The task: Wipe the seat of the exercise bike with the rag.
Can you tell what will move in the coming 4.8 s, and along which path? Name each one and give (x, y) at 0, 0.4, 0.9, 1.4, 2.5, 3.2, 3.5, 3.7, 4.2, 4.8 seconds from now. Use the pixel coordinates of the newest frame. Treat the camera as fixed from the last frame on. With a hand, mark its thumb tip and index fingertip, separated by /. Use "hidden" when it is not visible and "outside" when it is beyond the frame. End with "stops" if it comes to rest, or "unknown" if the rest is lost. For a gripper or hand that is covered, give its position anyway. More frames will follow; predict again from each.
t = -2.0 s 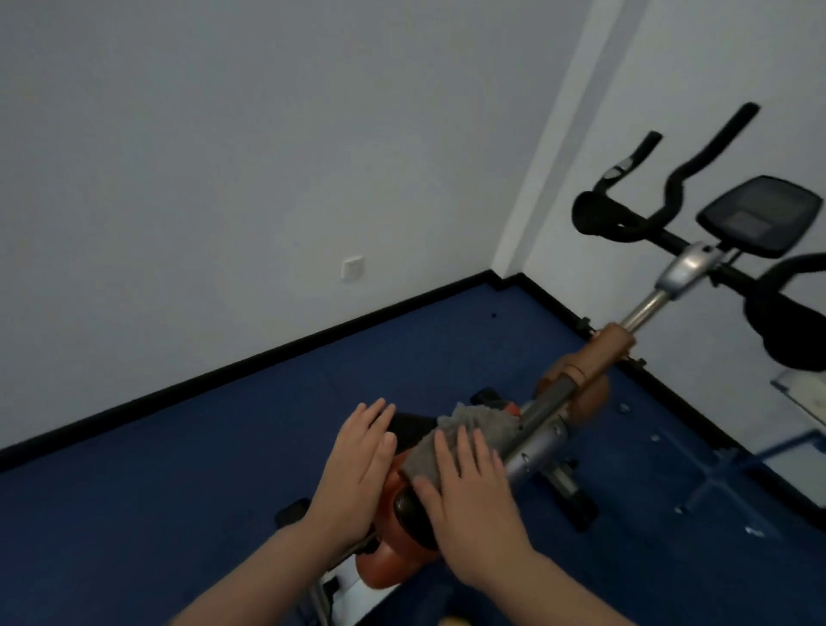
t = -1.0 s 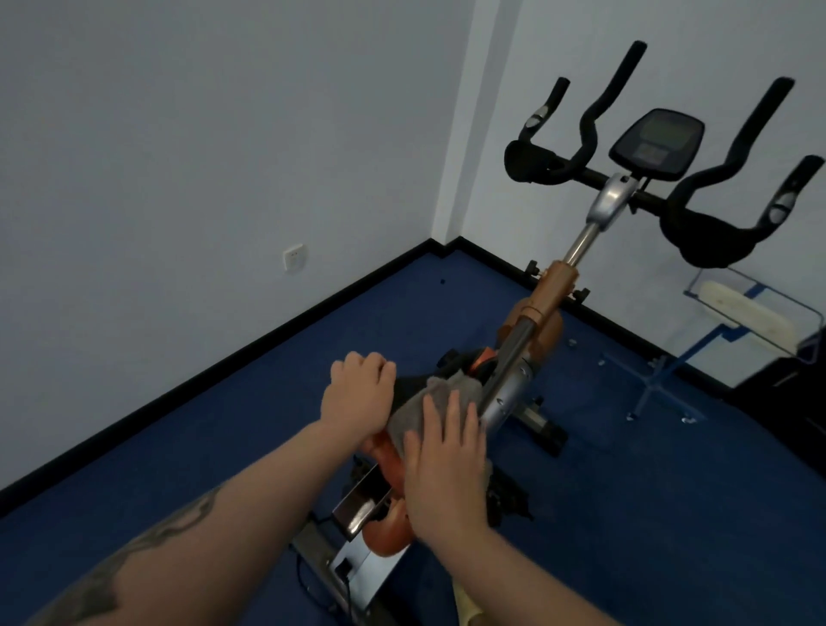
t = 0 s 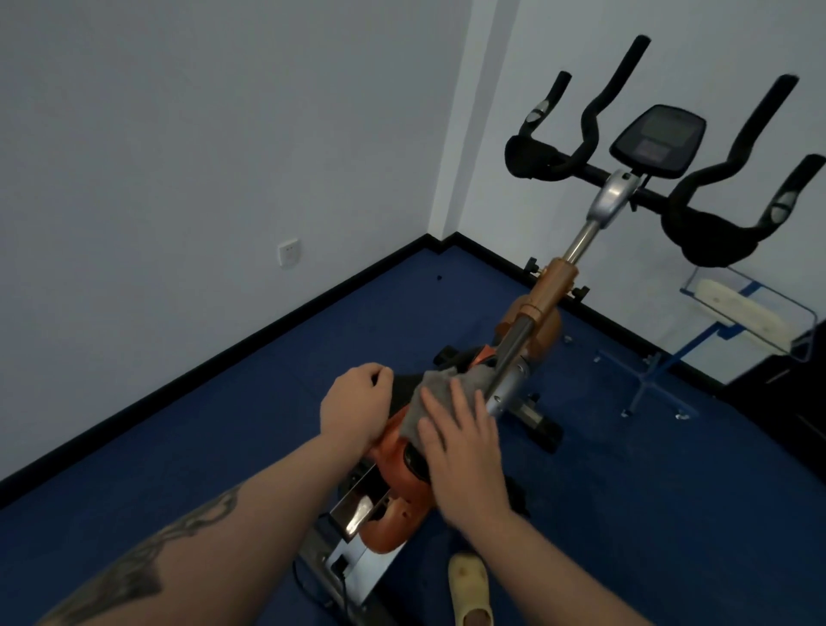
gray rag: (445, 403) (449, 399) (441, 398) (424, 427) (445, 407) (427, 411) (417, 434) (434, 397) (447, 386) (454, 369)
right hand: (426, 414)/(425, 379) (425, 402)/(438, 376) (413, 413)/(427, 376) (382, 470)/(390, 421) (433, 400)/(473, 374) (411, 418)/(431, 377) (398, 456)/(418, 401) (424, 403)/(436, 370) (432, 384)/(470, 364) (433, 382)/(446, 346)

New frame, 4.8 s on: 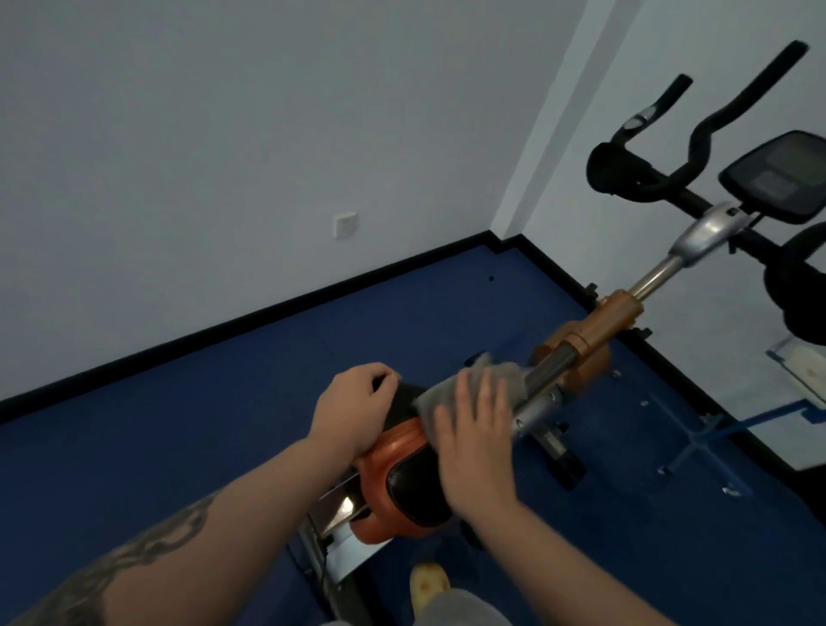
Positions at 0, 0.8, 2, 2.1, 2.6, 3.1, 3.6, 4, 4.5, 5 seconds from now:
gray rag: (469, 392) (475, 396) (418, 407) (454, 409) (398, 395) (376, 391) (365, 400) (455, 414) (451, 424) (448, 422)
left hand: (392, 370)/(404, 379) (373, 374)/(370, 376) (384, 427)/(349, 392) (389, 436)/(352, 398) (425, 480)/(380, 450) (428, 491)/(393, 461) (434, 495)/(393, 454) (429, 481)/(380, 418) (371, 441)/(384, 402) (378, 423)/(399, 384)
right hand: (441, 402)/(467, 365) (464, 405)/(436, 378) (418, 411)/(393, 373) (455, 411)/(415, 376) (387, 395)/(349, 381) (372, 397)/(343, 388) (364, 394)/(331, 382) (458, 466)/(418, 422) (442, 446)/(413, 397) (414, 436)/(445, 395)

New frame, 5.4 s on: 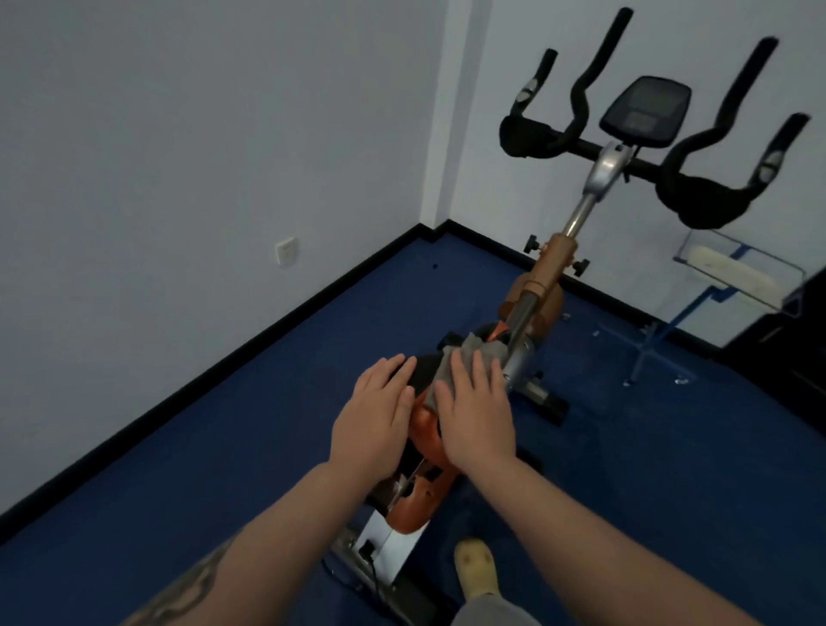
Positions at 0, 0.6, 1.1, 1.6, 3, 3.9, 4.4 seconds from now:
gray rag: (466, 365) (471, 396) (476, 387) (481, 378) (476, 345) (459, 345) (402, 370)
left hand: (409, 384)/(413, 354) (439, 352)/(432, 362) (437, 348)/(435, 357) (438, 352)/(434, 353) (424, 354)/(420, 351) (411, 378)/(372, 362) (451, 420)/(421, 408)
right hand: (441, 378)/(460, 345) (460, 393)/(498, 371) (477, 375)/(496, 371) (490, 366)/(492, 373) (467, 332)/(457, 330) (441, 350)/(432, 346) (388, 353)/(374, 358)

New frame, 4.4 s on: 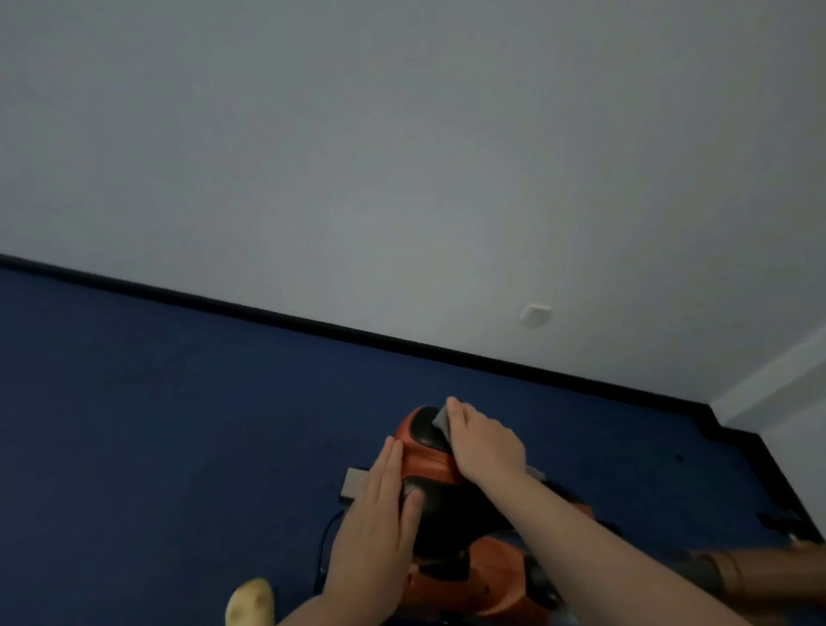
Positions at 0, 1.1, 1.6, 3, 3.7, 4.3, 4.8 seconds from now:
gray rag: (452, 428) (428, 422) (475, 484) (354, 484) (358, 476) (349, 476) (335, 467)
left hand: (417, 485)/(397, 437) (414, 520)/(397, 466) (350, 524)/(368, 488) (322, 460)/(350, 436) (313, 451)/(337, 432) (304, 452)/(329, 438) (294, 437)/(318, 426)
right hand: (451, 401)/(448, 400) (430, 434)/(406, 407) (450, 512)/(447, 486) (354, 473)/(380, 453) (350, 474)/(379, 451) (344, 480)/(369, 452) (324, 480)/(346, 449)

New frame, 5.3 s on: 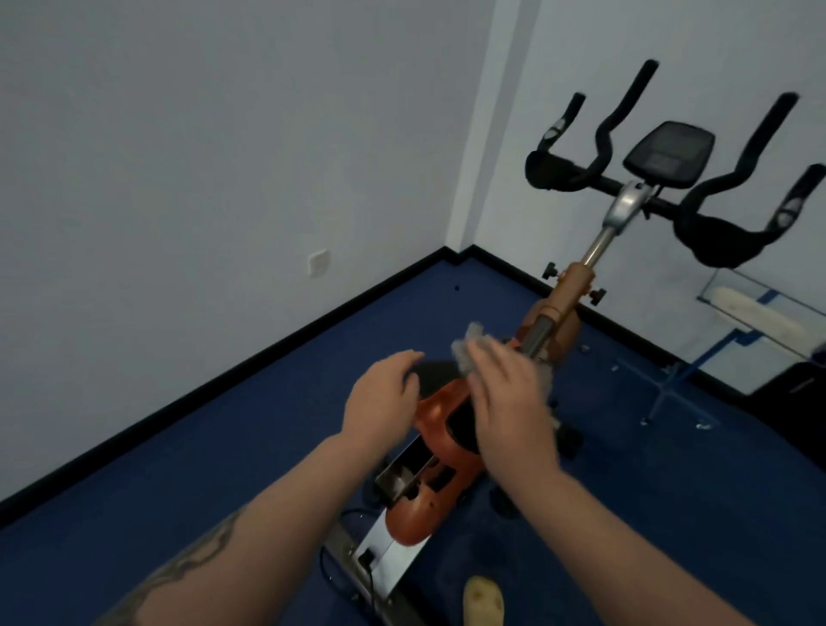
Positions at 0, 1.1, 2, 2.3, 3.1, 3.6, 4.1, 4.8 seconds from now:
gray rag: (493, 361) (460, 394) (491, 367) (484, 372) (478, 381) (488, 346) (483, 356) (417, 387)
left hand: (413, 370)/(422, 346) (431, 378)/(436, 355) (433, 355)/(435, 354) (432, 356)/(433, 354) (432, 356)/(435, 357) (426, 360)/(431, 354) (414, 368)/(381, 368) (468, 426)/(433, 412)
right hand: (472, 372)/(472, 338) (445, 398)/(452, 366) (490, 360)/(527, 365) (473, 370)/(517, 359) (462, 382)/(503, 364) (485, 322)/(484, 345) (451, 346)/(453, 360) (426, 385)/(392, 382)

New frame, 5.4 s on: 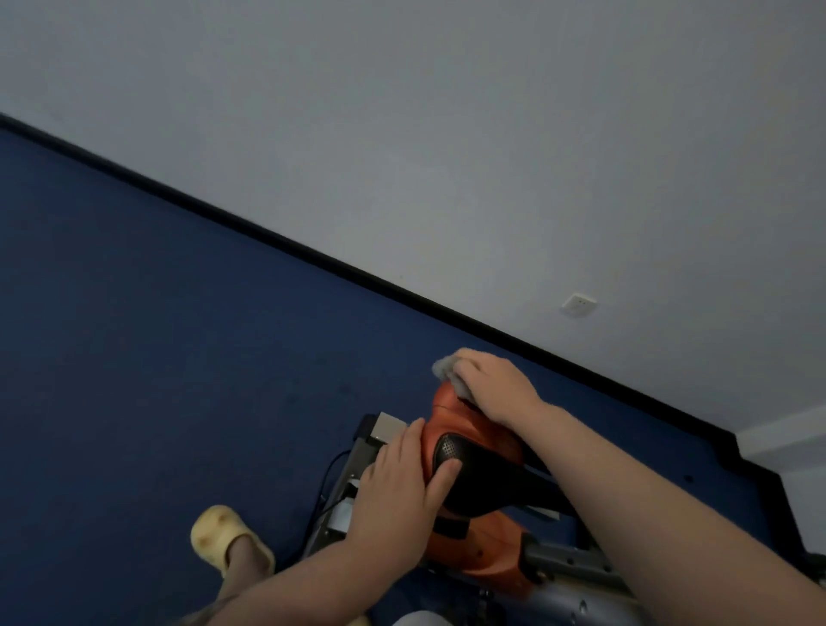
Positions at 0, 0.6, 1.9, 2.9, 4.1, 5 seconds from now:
gray rag: (456, 376) (437, 404) (443, 389) (579, 468) (515, 472) (497, 465)
left hand: (454, 456)/(429, 418) (459, 460)/(432, 466) (460, 461)/(429, 411) (516, 401)/(535, 405) (530, 409)/(527, 414) (531, 410)/(519, 421)
right hand: (453, 363)/(442, 376) (416, 392)/(425, 405) (440, 370)/(435, 372) (559, 461)/(587, 462) (511, 464)/(557, 502) (490, 440)/(535, 474)

